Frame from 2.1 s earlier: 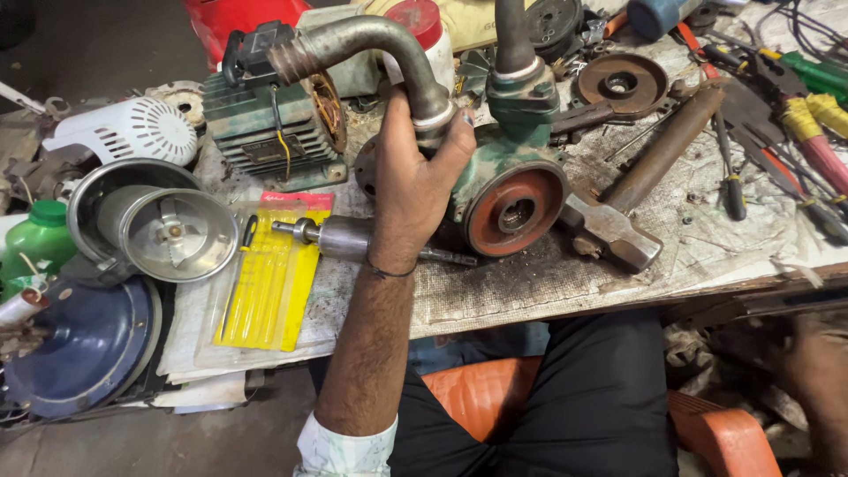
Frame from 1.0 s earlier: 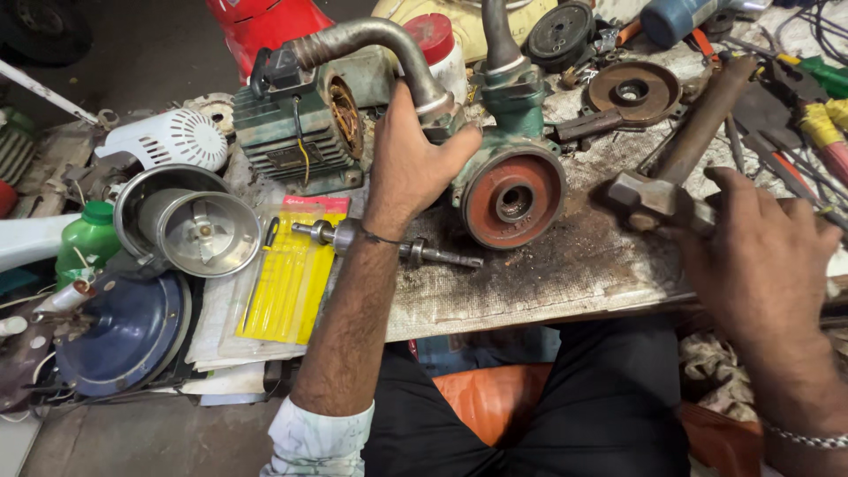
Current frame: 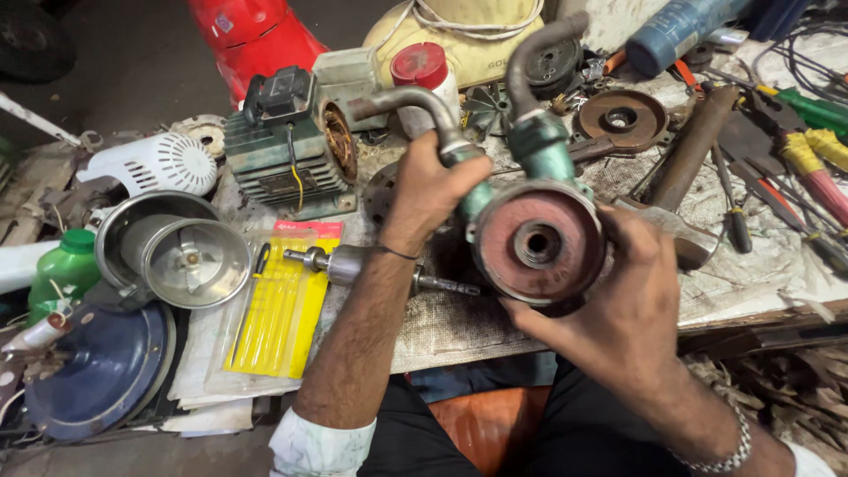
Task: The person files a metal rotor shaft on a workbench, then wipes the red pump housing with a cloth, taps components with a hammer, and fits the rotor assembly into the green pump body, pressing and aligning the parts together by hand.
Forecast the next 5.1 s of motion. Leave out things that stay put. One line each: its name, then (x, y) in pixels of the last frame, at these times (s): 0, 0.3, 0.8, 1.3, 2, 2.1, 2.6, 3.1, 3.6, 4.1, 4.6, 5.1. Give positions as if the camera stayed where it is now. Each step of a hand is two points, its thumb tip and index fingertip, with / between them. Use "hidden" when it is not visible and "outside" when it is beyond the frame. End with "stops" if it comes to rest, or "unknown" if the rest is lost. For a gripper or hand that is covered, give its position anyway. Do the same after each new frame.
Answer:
green pump housing with red face and pipes: (533, 232) (541, 226) (534, 224) (538, 222) (556, 212) (565, 205) (570, 199) (528, 221) stops
metal rotor shaft: (347, 265) (347, 265) (347, 265) (375, 271) (361, 260) stops
nested steel mixer jars: (179, 254) (179, 254) (179, 254) (179, 254) (179, 254) (179, 254) (179, 254) (174, 224) (164, 210) (170, 213) (185, 254) (177, 256)
small metal ring: hidden hidden hidden hidden hidden hidden hidden hidden hidden hidden (600, 204) (613, 232)
left hand: (487, 163)/(470, 156) (500, 160)/(461, 152) (479, 184)/(444, 166) (355, 289)/(374, 248) (248, 389)/(220, 376) (238, 389)/(214, 367) (240, 293)/(217, 305) (151, 219)/(128, 237) (143, 204)/(122, 217) (135, 206)/(108, 214) (169, 266)/(135, 267) (459, 285)/(443, 227)
right hand: (518, 301)/(609, 216) (525, 288)/(618, 212) (534, 288)/(615, 214) (544, 284)/(630, 200) (623, 249)/(637, 222) (631, 246)/(627, 229) (640, 232)/(623, 232) (448, 383)/(419, 353) (238, 309)/(223, 268) (245, 311)/(244, 306) (594, 221)/(593, 183) (621, 248)/(617, 212)

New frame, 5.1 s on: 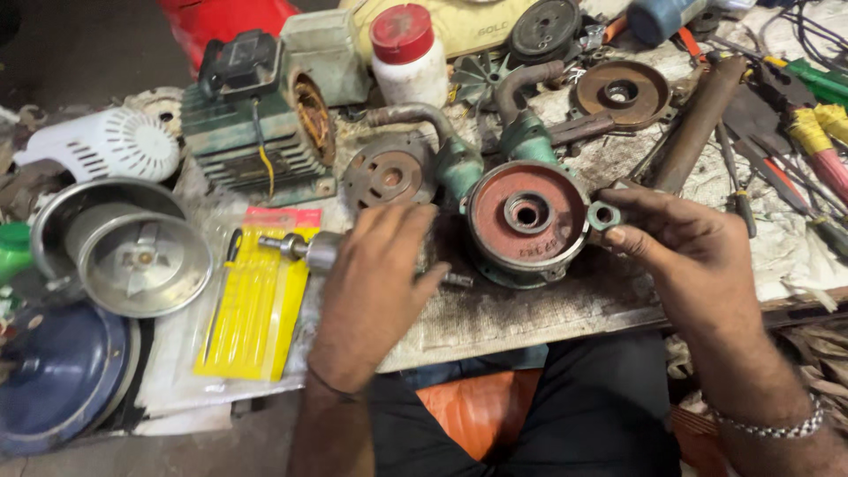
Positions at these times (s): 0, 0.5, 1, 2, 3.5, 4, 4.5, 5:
green pump housing with red face and pipes: (521, 212) (520, 205) (522, 209) (529, 222) (541, 258) (537, 219) stops
metal rotor shaft: (326, 252) (326, 252) (326, 252) (326, 252) (326, 252) (326, 252) (355, 256) (376, 251)
left hand: (447, 274)/(429, 214) (528, 293)/(445, 209) (466, 240)/(474, 216) (504, 291)/(472, 256) (520, 371)/(478, 332) (465, 368)/(425, 320) (334, 279)/(353, 234) (362, 247)/(368, 209)
right hand: (612, 232)/(609, 195) (585, 251)/(574, 229) (565, 255)/(558, 241) (598, 296)/(587, 255) (615, 333)/(630, 242) (635, 301)/(666, 222) (734, 281)/(720, 257) (528, 311)/(503, 163)

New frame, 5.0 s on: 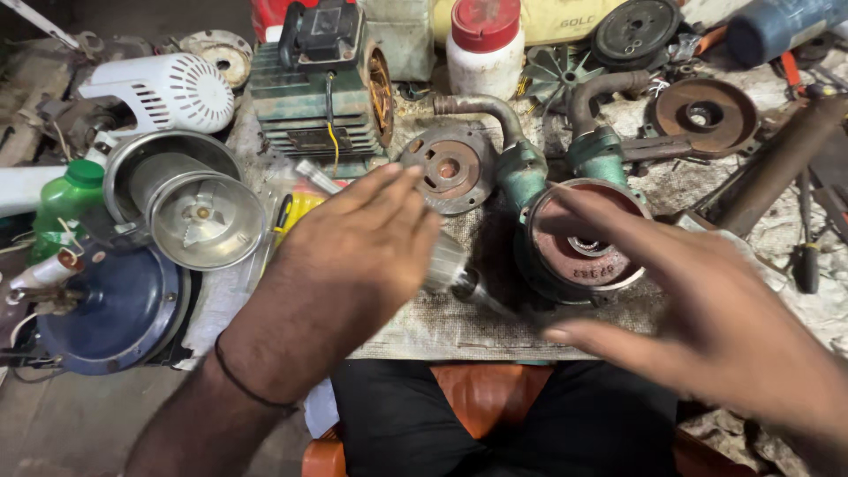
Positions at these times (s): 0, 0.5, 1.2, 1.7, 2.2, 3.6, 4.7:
metal rotor shaft: (437, 261) (710, 107) (716, 135) (811, 127) (842, 122) (820, 142) (725, 154)
left hand: (411, 241)/(422, 205) (563, 185)/(613, 109) (585, 310)/(511, 159) (581, 278)/(555, 188) (602, 273)/(598, 239) (608, 265)/(608, 238) (601, 312)/(560, 184)
right hand: (562, 330)/(567, 182) (637, 175)/(680, 45) (643, 205)/(699, 90) (733, 180)/(780, 85) outside/(813, 174) outside/(781, 113) (648, 199)/(744, 106)

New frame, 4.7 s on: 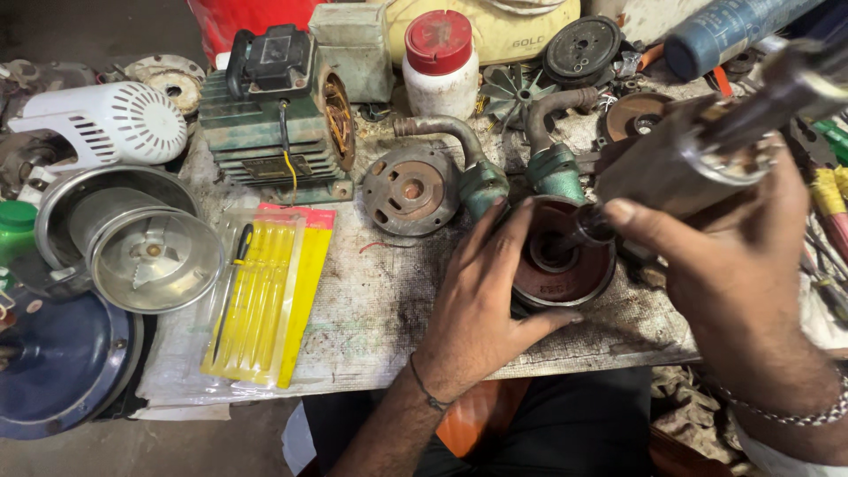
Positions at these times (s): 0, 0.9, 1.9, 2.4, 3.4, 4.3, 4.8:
green pump housing with red face and pipes: (551, 245) (544, 244) (530, 244) (537, 243) (540, 277) (425, 263) (427, 260)
metal rotor shaft: (676, 166) (633, 188) (589, 217) (582, 214) (685, 290) (578, 216) (573, 203)
left hand: (575, 323)/(525, 199) (575, 322)/(498, 196) (555, 325)/(472, 185) (491, 164)/(472, 149) (437, 142)/(453, 172) (342, 298)/(315, 263) (400, 288)/(337, 170)
right hand: (610, 213)/(688, 120) (575, 248)/(619, 144) (559, 284)/(577, 178) (536, 319)/(574, 205) (563, 357)/(686, 232) (590, 235)/(604, 160) (591, 241)/(590, 157)

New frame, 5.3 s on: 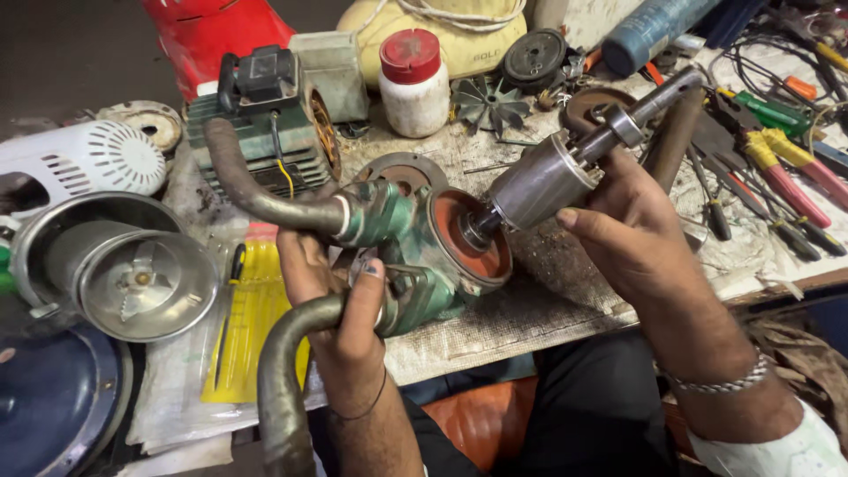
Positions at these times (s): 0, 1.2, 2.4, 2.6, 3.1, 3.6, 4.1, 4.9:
metal rotor shaft: (542, 183) (539, 184) (526, 188) (526, 188) (530, 189) (530, 188) (534, 187) (537, 185)
wooden-handled hammer: (669, 152) (669, 152) (673, 173) (742, 175) hidden hidden hidden (712, 162)
left hand: (372, 276)/(314, 195) (365, 271)/(310, 194) (350, 273)/(299, 195) (349, 274)/(299, 194) (355, 275)/(300, 193) (356, 277)/(297, 195) (363, 272)/(309, 189) (367, 268)/(305, 189)
right hand: (566, 221)/(570, 129) (601, 197)/(594, 140) (639, 225)/(672, 191) (756, 203)/(766, 187) (774, 249)/(796, 216) (764, 251)/(791, 212) (765, 250)/(796, 208) (678, 253)/(711, 192)

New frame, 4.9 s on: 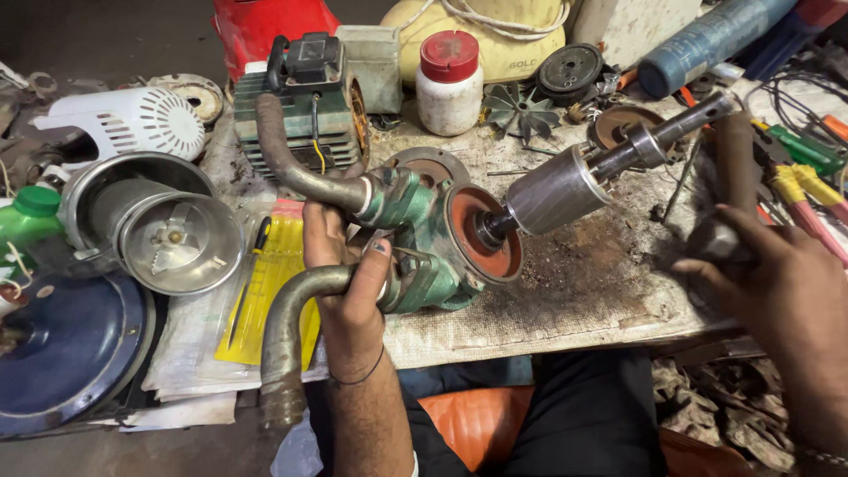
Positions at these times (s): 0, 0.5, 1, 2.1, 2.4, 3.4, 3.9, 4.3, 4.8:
green pump housing with red face and pipes: (437, 241) (437, 241) (437, 240) (428, 242) (446, 239) (493, 239) stops
metal rotor shaft: (555, 191) (556, 191) (554, 192) (523, 194) (560, 209) (601, 251) (599, 246) (606, 236) (601, 241)
wooden-handled hammer: (733, 192) (715, 221) (715, 221) (797, 133) (779, 132) (720, 307) (714, 304) (748, 302) (740, 297)
left hand: (382, 251)/(332, 170) (380, 252)/(326, 171) (377, 255)/(331, 170) (351, 243)/(313, 178) (384, 243)/(349, 147) (463, 225)/(439, 124) (466, 220)/(443, 125) (477, 218)/(458, 130) (470, 220)/(458, 129)
right hand: (688, 278)/(729, 222) (751, 212)/(703, 185) (732, 218)/(701, 181) (791, 178)/(776, 193) (771, 191)/(763, 180) (739, 341)/(710, 309) (736, 344)/(714, 303) (784, 345)/(758, 301) (784, 335)/(753, 297)

